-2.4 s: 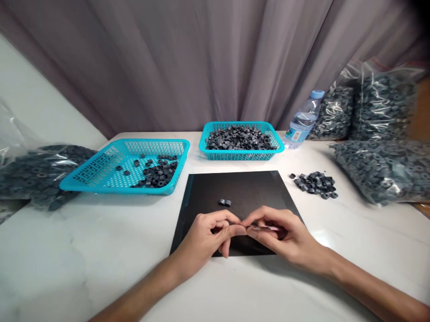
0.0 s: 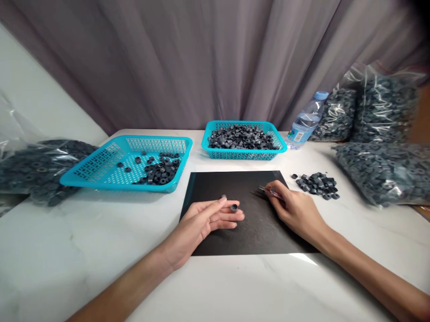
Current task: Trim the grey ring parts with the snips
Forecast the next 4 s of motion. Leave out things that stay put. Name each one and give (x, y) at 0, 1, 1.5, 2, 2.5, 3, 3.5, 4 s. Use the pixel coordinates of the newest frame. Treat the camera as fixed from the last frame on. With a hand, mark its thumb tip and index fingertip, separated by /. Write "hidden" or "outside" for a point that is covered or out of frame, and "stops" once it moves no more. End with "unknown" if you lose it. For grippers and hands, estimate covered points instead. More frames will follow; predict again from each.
small metal snips: (270, 191) (270, 193) (266, 189) (257, 212) (256, 213) (255, 215) stops
grey ring part: (234, 208) (241, 210) (241, 213) (242, 212) (242, 212) (242, 215) stops
left hand: (230, 197)/(241, 203) (243, 213)/(250, 207) (244, 215)/(249, 210) (245, 216)/(248, 210) (244, 217)/(247, 209) (246, 220)/(248, 212) stops
right hand: (271, 195)/(268, 193) (271, 196)/(269, 193) (269, 195)/(264, 193) (262, 219)/(250, 206) (261, 219)/(249, 204) (259, 222)/(248, 207) stops

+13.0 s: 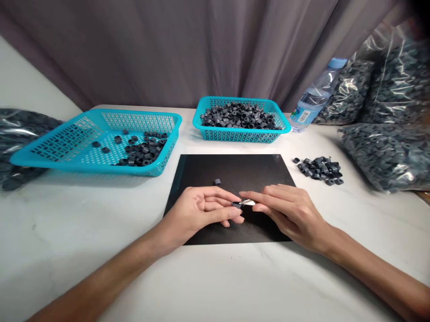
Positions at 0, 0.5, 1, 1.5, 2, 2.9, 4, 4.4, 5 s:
small metal snips: (251, 203) (250, 203) (250, 204) (252, 202) (251, 204) (257, 192) (262, 192) (261, 190) (253, 202)
left hand: (243, 210)/(243, 202) (240, 210)/(241, 203) (243, 211)/(241, 203) (242, 209)/(241, 202) (244, 212)/(241, 204) (240, 209)/(241, 202) (238, 201)/(245, 203) (239, 206)/(245, 201) (239, 205)/(245, 201)
right hand: (256, 208)/(242, 195) (255, 210)/(242, 194) (255, 210)/(242, 196) (257, 208)/(243, 193) (256, 210)/(243, 197) (264, 196)/(249, 186) (254, 194)/(247, 191) (257, 194)/(247, 193) (255, 205)/(238, 198)

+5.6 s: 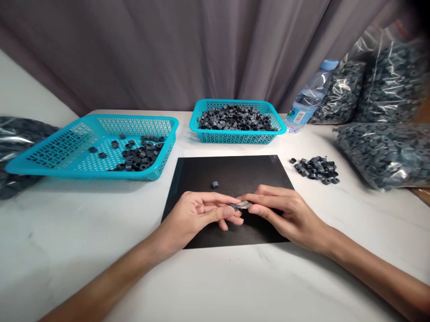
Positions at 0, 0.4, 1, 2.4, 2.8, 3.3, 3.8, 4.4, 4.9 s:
small metal snips: (247, 205) (247, 206) (257, 209) (261, 200) (264, 197) (263, 198) (262, 202) (265, 203) (261, 198)
grey ring part: (215, 184) (215, 184) (215, 184) (234, 202) (238, 207) (237, 207) (237, 211) (239, 209) (235, 208)
left hand: (239, 209)/(244, 205) (240, 210)/(243, 206) (241, 212)/(243, 211) (238, 206)/(234, 206) (241, 208)/(241, 215) (242, 216)/(242, 205) (242, 218)/(240, 209) (242, 213)/(240, 209) (236, 199)/(237, 214)
right hand: (253, 210)/(236, 203) (252, 210)/(236, 205) (247, 215)/(239, 211) (242, 208)/(240, 208) (242, 210)/(240, 208) (242, 208)/(242, 213) (240, 211)/(238, 214) (241, 211)/(251, 218) (242, 208)/(250, 215)

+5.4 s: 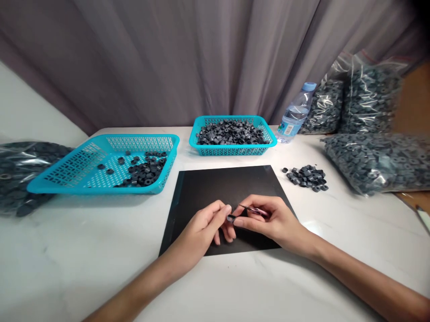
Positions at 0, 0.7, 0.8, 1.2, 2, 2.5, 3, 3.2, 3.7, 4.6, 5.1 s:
small metal snips: (254, 210) (257, 208) (257, 208) (257, 208) (258, 207) (249, 205) (244, 211) stops
left hand: (233, 206)/(233, 226) (236, 216)/(236, 213) (235, 215)/(237, 212) (237, 220)/(241, 212) (236, 219)/(243, 211) (235, 217)/(240, 211) (236, 219)/(237, 210) stops
right hand: (235, 223)/(237, 220) (237, 221)/(240, 219) (237, 223)/(240, 218) (238, 223)/(244, 220) (238, 222)/(245, 218) (252, 208)/(239, 207) (249, 215)/(234, 206) stops

